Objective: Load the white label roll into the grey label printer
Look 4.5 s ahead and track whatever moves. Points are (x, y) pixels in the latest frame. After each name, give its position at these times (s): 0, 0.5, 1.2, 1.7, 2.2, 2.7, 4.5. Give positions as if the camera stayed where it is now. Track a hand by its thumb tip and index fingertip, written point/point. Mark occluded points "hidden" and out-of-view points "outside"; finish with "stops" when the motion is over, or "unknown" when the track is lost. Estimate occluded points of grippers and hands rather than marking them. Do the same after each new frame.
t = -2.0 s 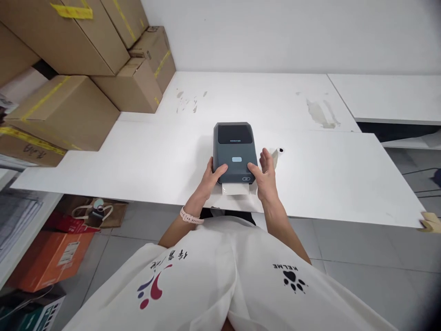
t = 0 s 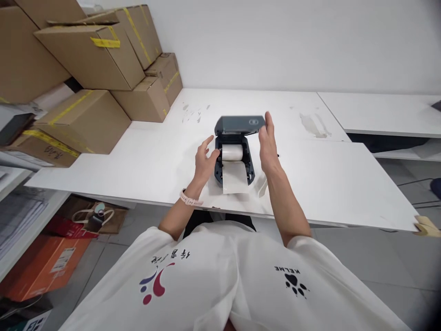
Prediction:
grey label printer: (234, 152) (234, 144) (234, 142) (234, 141) (234, 141) (234, 141) (234, 156)
large white label roll: (232, 153) (232, 153) (272, 131) (268, 141) stops
small white label roll: (276, 157) (276, 157) (276, 157) (276, 157) (238, 145) (229, 157) hidden
left hand: (219, 152)/(214, 137) (221, 159)/(219, 146) (221, 160)/(220, 146) (221, 160)/(219, 145) (221, 160)/(219, 145) (225, 157)/(219, 145) (227, 167)/(221, 160)
right hand: (262, 129)/(266, 110) (231, 132)/(229, 118) (267, 142)/(266, 114) (277, 152)/(281, 133) (244, 151)/(236, 142) (233, 172)/(225, 168) (245, 163)/(237, 155)

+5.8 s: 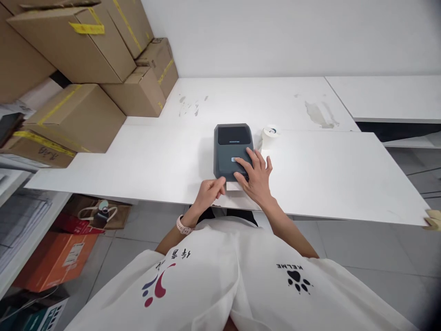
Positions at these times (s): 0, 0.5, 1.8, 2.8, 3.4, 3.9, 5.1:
grey label printer: (233, 153) (233, 146) (233, 135) (233, 136) (231, 135) (231, 135) (234, 148)
large white label roll: (270, 136) (270, 136) (270, 136) (242, 129) (229, 146) (230, 148) (232, 149)
small white label roll: hidden (231, 154) (279, 154) hidden (280, 156) stops
left hand: (223, 178)/(222, 195) (221, 157)/(214, 145) (218, 156)/(214, 138) (218, 155)/(215, 137) (218, 155)/(216, 138) (221, 153)/(214, 137) (229, 176)/(213, 159)
right hand: (236, 173)/(236, 160) (259, 103)/(265, 69) (275, 160)/(270, 153) (241, 146)/(237, 129) (227, 168)/(223, 156) (228, 175)/(225, 164) (272, 118)/(251, 110)

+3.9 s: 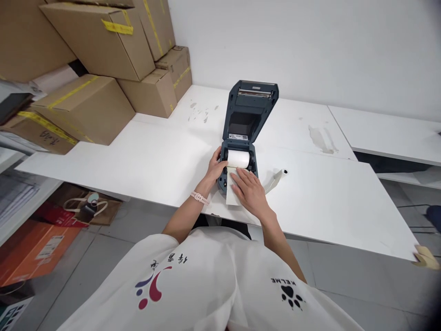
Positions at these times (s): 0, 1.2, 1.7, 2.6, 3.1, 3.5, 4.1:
grey label printer: (240, 147) (242, 159) (241, 165) (241, 165) (241, 165) (241, 165) (243, 160)
left hand: (228, 163)/(222, 146) (234, 186)/(219, 167) (236, 172)/(229, 160) (232, 194)/(227, 209) (227, 184)/(219, 169) (221, 182)/(218, 168) (222, 156)/(223, 142)
right hand: (233, 185)/(230, 174) (286, 138)/(266, 127) (253, 178)/(253, 164) (246, 177)/(242, 173) (239, 183)/(241, 172) (245, 185)/(249, 171) (270, 159)/(278, 138)

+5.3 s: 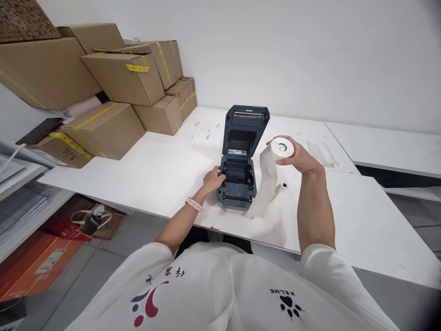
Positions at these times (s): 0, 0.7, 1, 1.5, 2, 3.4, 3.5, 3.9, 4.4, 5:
grey label printer: (239, 161) (239, 161) (239, 161) (239, 161) (239, 161) (239, 161) (239, 161) (240, 167) (238, 177) (239, 177)
large white label roll: (280, 150) (276, 162) stops
small white label roll: (283, 187) (284, 187) (269, 176) (232, 175) (235, 175) (237, 177) (237, 177) (237, 177) hidden hidden
left hand: (223, 176)/(223, 169) (223, 177)/(223, 169) (223, 177)/(223, 169) (227, 176)/(223, 169) (230, 175)/(223, 168) (232, 202)/(223, 184) (232, 205)/(222, 186) (216, 192)/(211, 185) (229, 185)/(225, 176) (234, 206)/(232, 221)
right hand: (275, 162)/(273, 139) (282, 192)/(283, 174) (262, 181)/(253, 169) (237, 181)/(230, 171) (229, 211)/(229, 195) (247, 207)/(241, 191) (271, 162)/(270, 144) (290, 118)/(265, 117) (251, 187)/(245, 174) (251, 188)/(246, 181)

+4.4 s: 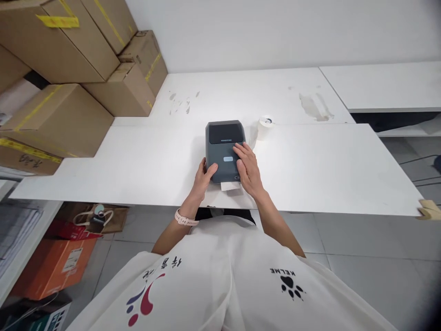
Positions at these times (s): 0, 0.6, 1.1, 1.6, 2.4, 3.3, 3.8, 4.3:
grey label printer: (226, 152) (225, 152) (225, 152) (227, 150) (225, 133) stops
large white label roll: (265, 126) (265, 126) (265, 126) (265, 126) (265, 126) (265, 126) (259, 116) (220, 147)
small white label roll: hidden hidden hidden hidden (222, 151) (275, 150) stops
left hand: (216, 163)/(211, 154) (224, 185)/(225, 199) (204, 173)/(209, 186) (203, 156)/(203, 142) (208, 155)/(208, 139) stops
right hand: (239, 161)/(231, 148) (240, 162)/(233, 156) (230, 169)/(227, 162) (250, 155)/(257, 129) (225, 154)/(218, 152) (278, 138)/(281, 118) (258, 119)/(247, 108) (218, 155)/(211, 141)

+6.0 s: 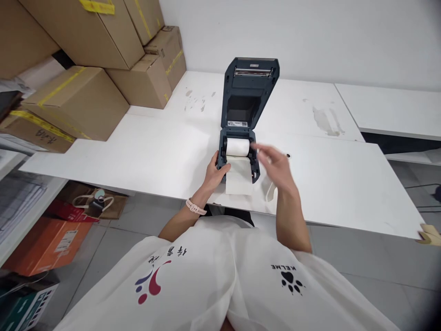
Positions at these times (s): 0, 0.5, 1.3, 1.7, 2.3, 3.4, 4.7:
grey label printer: (240, 134) (240, 137) (240, 150) (240, 151) (240, 150) (242, 153) (241, 131)
left hand: (231, 162)/(221, 147) (223, 160)/(214, 150) (229, 162)/(223, 152) (234, 184)/(229, 195) (216, 169)/(216, 174) (223, 163)/(217, 149) (223, 152)/(226, 139)
right hand: (259, 151)/(253, 142) (305, 73)/(272, 78) (252, 162)/(257, 152) (253, 164)/(257, 151) (244, 156)/(256, 134) (267, 167)/(264, 154) (232, 152)/(228, 136)

